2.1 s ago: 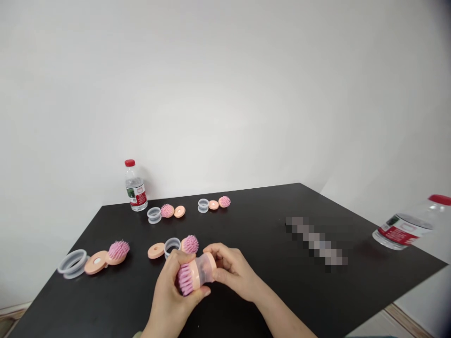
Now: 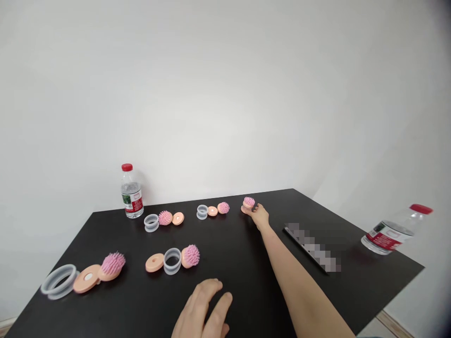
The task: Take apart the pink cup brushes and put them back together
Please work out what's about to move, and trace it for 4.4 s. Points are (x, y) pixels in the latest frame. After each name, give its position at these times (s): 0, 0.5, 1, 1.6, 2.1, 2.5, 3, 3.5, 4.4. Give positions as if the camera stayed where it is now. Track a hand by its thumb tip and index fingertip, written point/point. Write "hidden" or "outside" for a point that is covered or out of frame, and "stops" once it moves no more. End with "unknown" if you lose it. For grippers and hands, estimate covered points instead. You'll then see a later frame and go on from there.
pink bristle brush head: (223, 207) (223, 207) (226, 215) (235, 233) (241, 228) (234, 272) (228, 292) (234, 314) (221, 292)
clear plastic brush cup: (202, 212) (202, 212) (202, 212) (205, 209) (215, 224) (209, 292) (209, 305) (214, 320) (204, 305)
right hand: (249, 204)/(252, 201) (219, 215)/(219, 202) (221, 216)/(224, 209) (233, 240)/(233, 230) (238, 233)/(239, 219) (232, 284)/(228, 257) (229, 319)/(220, 275) (235, 324)/(224, 308) (223, 323)/(211, 271)

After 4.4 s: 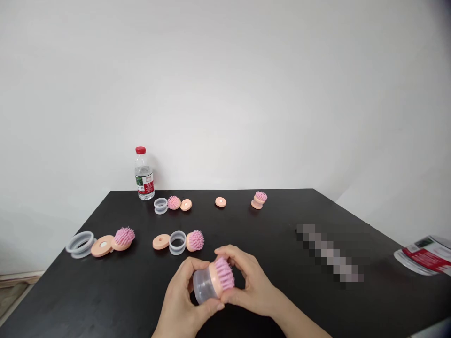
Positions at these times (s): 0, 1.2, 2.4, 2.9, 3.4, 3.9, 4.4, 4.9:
pink bristle brush head: (221, 277) (219, 276) (243, 195) stops
clear plastic brush cup: (204, 285) (206, 289) (241, 203) stops
peach round brush cap: (221, 202) (221, 202) (221, 202) (215, 203) (214, 219) (230, 231) (228, 232) (230, 237)
left hand: (223, 298)/(212, 272) (208, 290)/(211, 278) unknown
right hand: (220, 305)/(214, 256) (216, 297)/(215, 274) (240, 195)/(242, 190) (210, 202)/(212, 196) (209, 216)/(211, 221) (227, 230)/(226, 227) (226, 234)/(225, 228) (227, 243)/(222, 231)

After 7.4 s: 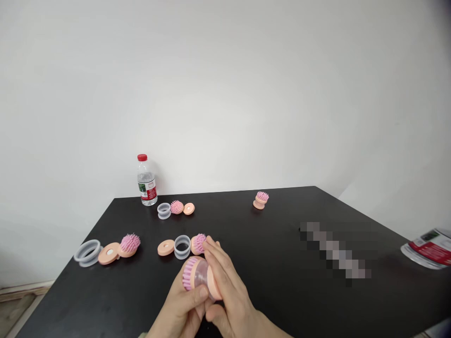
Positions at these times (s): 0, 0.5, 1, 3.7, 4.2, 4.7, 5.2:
pink bristle brush head: (190, 274) (187, 268) (195, 276) (247, 197) stops
clear plastic brush cup: (202, 277) (201, 271) (208, 281) (245, 203) stops
peach round brush cap: (214, 283) (214, 277) (221, 284) (244, 206) stops
pink bristle brush head: (199, 244) (199, 244) (199, 244) (199, 244) (199, 244) (198, 246) (212, 246)
clear plastic brush cup: (183, 247) (183, 247) (183, 247) (183, 247) (183, 247) (181, 249) (190, 257)
left hand: (208, 281)/(209, 253) (206, 275)/(205, 256) (217, 296)/(208, 274) (208, 303)/(230, 278) (163, 250)/(167, 232) (180, 254)/(180, 236) (190, 261)/(195, 244)
right hand: (211, 321)/(209, 250) (216, 294)/(206, 260) (216, 307)/(221, 280) (212, 230)/(212, 215) (194, 267)/(190, 230) (199, 256)/(194, 234) (208, 253)/(206, 232)

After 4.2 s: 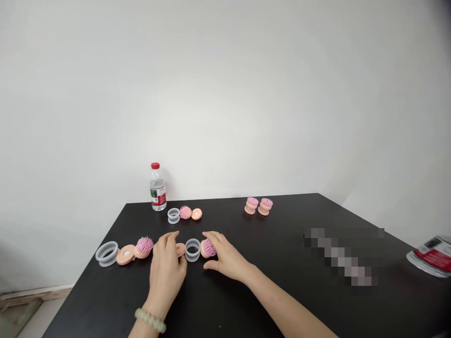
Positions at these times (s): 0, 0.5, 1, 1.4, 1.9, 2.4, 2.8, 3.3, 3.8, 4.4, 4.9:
pink bristle brush head: (208, 248) (208, 249) (223, 247) (220, 254) (222, 256) (223, 258) (225, 262) (225, 269) (224, 266) (223, 255) (228, 261)
clear plastic brush cup: (192, 250) (193, 250) (203, 256) (206, 262) (208, 264) (207, 264) (208, 266) (209, 273) (209, 269) (208, 259) (215, 268)
left hand: (176, 252)/(179, 235) (191, 256)/(191, 239) (202, 262)/(207, 246) (212, 267)/(210, 253) (219, 267)/(215, 249) (222, 271)/(214, 250) (221, 269)/(215, 251) (213, 254)/(218, 275) (208, 253)/(215, 269) (217, 261)/(212, 247) (220, 273)/(221, 261)
right hand: (205, 269)/(200, 234) (208, 259)/(203, 237) (219, 253)/(217, 234) (220, 263)/(215, 241) (219, 267)/(216, 241) (223, 272)/(216, 244) (223, 279)/(219, 254) (222, 289)/(218, 259) (218, 282)/(219, 263) (218, 276)/(216, 244) (224, 250)/(219, 254)

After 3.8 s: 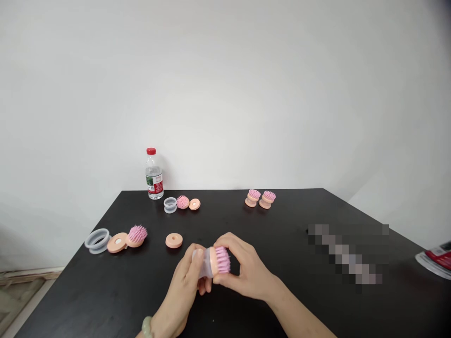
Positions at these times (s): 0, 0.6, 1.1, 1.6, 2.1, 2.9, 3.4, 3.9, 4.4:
pink bristle brush head: (220, 261) (219, 249) (224, 255) (221, 252) (225, 265) (226, 236) (226, 240) (227, 244) (225, 247)
clear plastic brush cup: (203, 263) (203, 252) (210, 262) (208, 263) (211, 264) (213, 238) (211, 243) (212, 245) (211, 248)
peach round brush cap: (174, 240) (174, 240) (174, 240) (174, 240) (174, 240) (182, 239) (199, 245) (201, 247) (203, 249)
left hand: (203, 246)/(210, 263) (212, 255)/(208, 240) (215, 267)/(217, 255) (215, 266)/(216, 253) (211, 268)/(227, 258) (186, 236)/(184, 229) (202, 244)/(200, 231) (211, 257)/(202, 234) (213, 261)/(204, 237)
right hand: (212, 277)/(214, 257) (213, 271)/(212, 237) (220, 244)/(215, 247) (212, 256)/(217, 253) (215, 245)/(218, 260) (219, 238)/(222, 235) (218, 245)/(220, 237) (219, 256)/(219, 232) (217, 260)/(217, 239)

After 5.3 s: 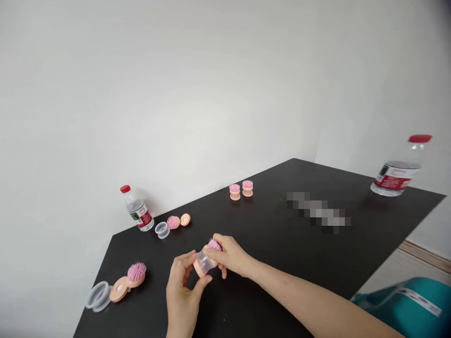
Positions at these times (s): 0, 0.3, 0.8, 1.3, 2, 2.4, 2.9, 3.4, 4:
pink bristle brush head: (214, 249) (208, 246) (209, 251) (215, 252) (215, 251) (207, 249) (212, 252) (211, 234) (222, 196)
clear plastic brush cup: (205, 260) (201, 256) (200, 261) (207, 261) (207, 261) (199, 258) (203, 261) (205, 240) (223, 201)
peach round brush cap: (199, 269) (195, 262) (195, 267) (198, 267) (198, 265) (189, 263) (194, 266) (197, 243) (220, 203)
left hand: (210, 271)/(199, 257) (201, 260)/(196, 253) (203, 266)/(199, 262) (210, 274)/(200, 259) (213, 271)/(202, 261) (202, 266)/(195, 259) (200, 275)/(198, 262) (197, 270)/(191, 245) (197, 276)/(197, 248)
right hand: (202, 252)/(214, 252) (202, 255)/(202, 236) (204, 261)/(208, 250) (205, 247)/(211, 252) (212, 259)/(217, 253) (205, 261)/(203, 244) (204, 260)/(213, 258) (204, 239)/(212, 235) (219, 198)/(220, 193)

